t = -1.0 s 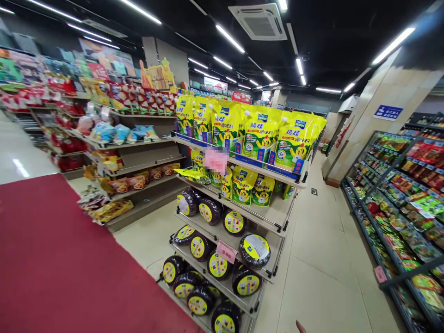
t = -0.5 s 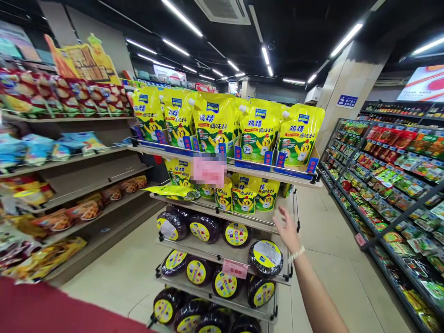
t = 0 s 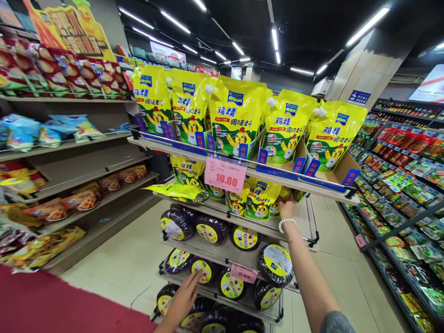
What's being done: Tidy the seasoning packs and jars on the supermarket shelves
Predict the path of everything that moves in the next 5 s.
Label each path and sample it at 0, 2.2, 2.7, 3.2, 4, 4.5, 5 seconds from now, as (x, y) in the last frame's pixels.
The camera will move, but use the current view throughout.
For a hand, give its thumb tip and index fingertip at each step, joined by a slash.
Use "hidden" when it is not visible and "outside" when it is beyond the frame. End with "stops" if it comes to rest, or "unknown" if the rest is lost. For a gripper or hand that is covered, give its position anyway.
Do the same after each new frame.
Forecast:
yellow chicken seasoning pouch: (177, 191) (177, 191) (177, 191) (174, 191) (233, 229) (308, 211) hidden
yellow chicken seasoning pouch: (286, 196) hidden (295, 206) (295, 205) (296, 201) hidden hidden
yellow chicken seasoning pouch: (261, 200) (253, 200) (271, 199) stops
left hand: (199, 284)/(205, 276) (246, 212)/(236, 198) (260, 205)/(256, 198) (173, 193)/(162, 202) (253, 249)/(254, 257) (302, 240)/(302, 234) (273, 202)/(262, 196)

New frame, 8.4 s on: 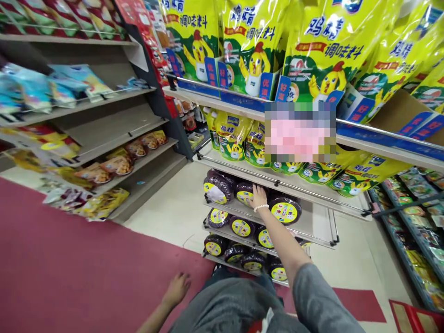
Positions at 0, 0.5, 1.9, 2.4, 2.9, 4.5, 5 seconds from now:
round dried seaweed pack: (284, 210) (284, 210) (284, 210) (281, 210) (277, 210) (283, 221) (270, 214)
round dried seaweed pack: (248, 193) (249, 196) (248, 208) (247, 197) (255, 195) (249, 194) (249, 194)
right hand: (251, 201)/(255, 186) (254, 202)/(260, 194) (249, 214)/(255, 205) unknown

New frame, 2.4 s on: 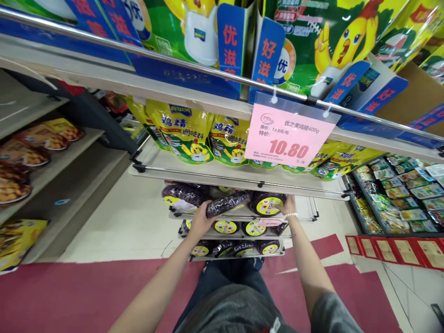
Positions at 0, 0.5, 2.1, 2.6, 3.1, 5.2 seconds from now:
round dried seaweed pack: (266, 205) (263, 206) (269, 214) (255, 213) (251, 204) (266, 204)
round dried seaweed pack: (228, 203) (236, 199) (228, 197) stops
round dried seaweed pack: (183, 197) (183, 197) (183, 197) (183, 197) (183, 197) (191, 217)
left hand: (218, 214)/(213, 203) (230, 210)/(225, 194) (249, 209)/(243, 204) (255, 209)/(248, 196) (255, 205)/(255, 193) (173, 244)/(177, 230)

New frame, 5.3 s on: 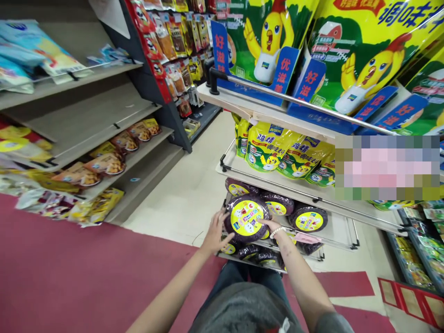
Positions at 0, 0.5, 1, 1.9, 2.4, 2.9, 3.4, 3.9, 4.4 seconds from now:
round dried seaweed pack: (247, 218) (241, 215) (237, 195) (239, 201) stops
left hand: (233, 232)/(229, 214) (233, 217)/(229, 207) (239, 200)/(247, 194) (239, 206)/(225, 191) (239, 250)/(229, 234) (233, 281)/(230, 266) (245, 242)/(244, 232) stops
right hand: (257, 219)/(257, 214) (251, 229)/(257, 218) (262, 240)/(265, 234) unknown

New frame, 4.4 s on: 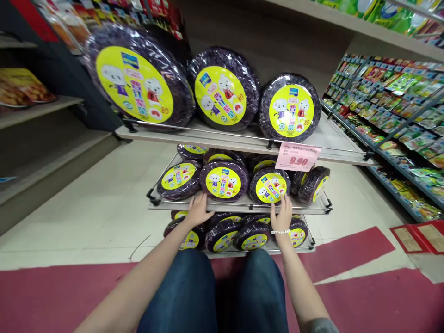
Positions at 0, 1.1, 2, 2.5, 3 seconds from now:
round dried seaweed pack: (180, 179) (171, 172) (187, 176) (190, 175) (190, 182)
round dried seaweed pack: (224, 180) (222, 174) (224, 174) (231, 174) (232, 175)
left hand: (212, 209)/(207, 194) (181, 188)/(163, 178) (194, 183)/(168, 161) (204, 190)/(179, 170) (192, 190)/(173, 184)
right hand: (273, 204)/(280, 194) (232, 177)/(244, 160) (223, 175)/(227, 171) (204, 185)/(217, 177) (203, 188)/(211, 186)

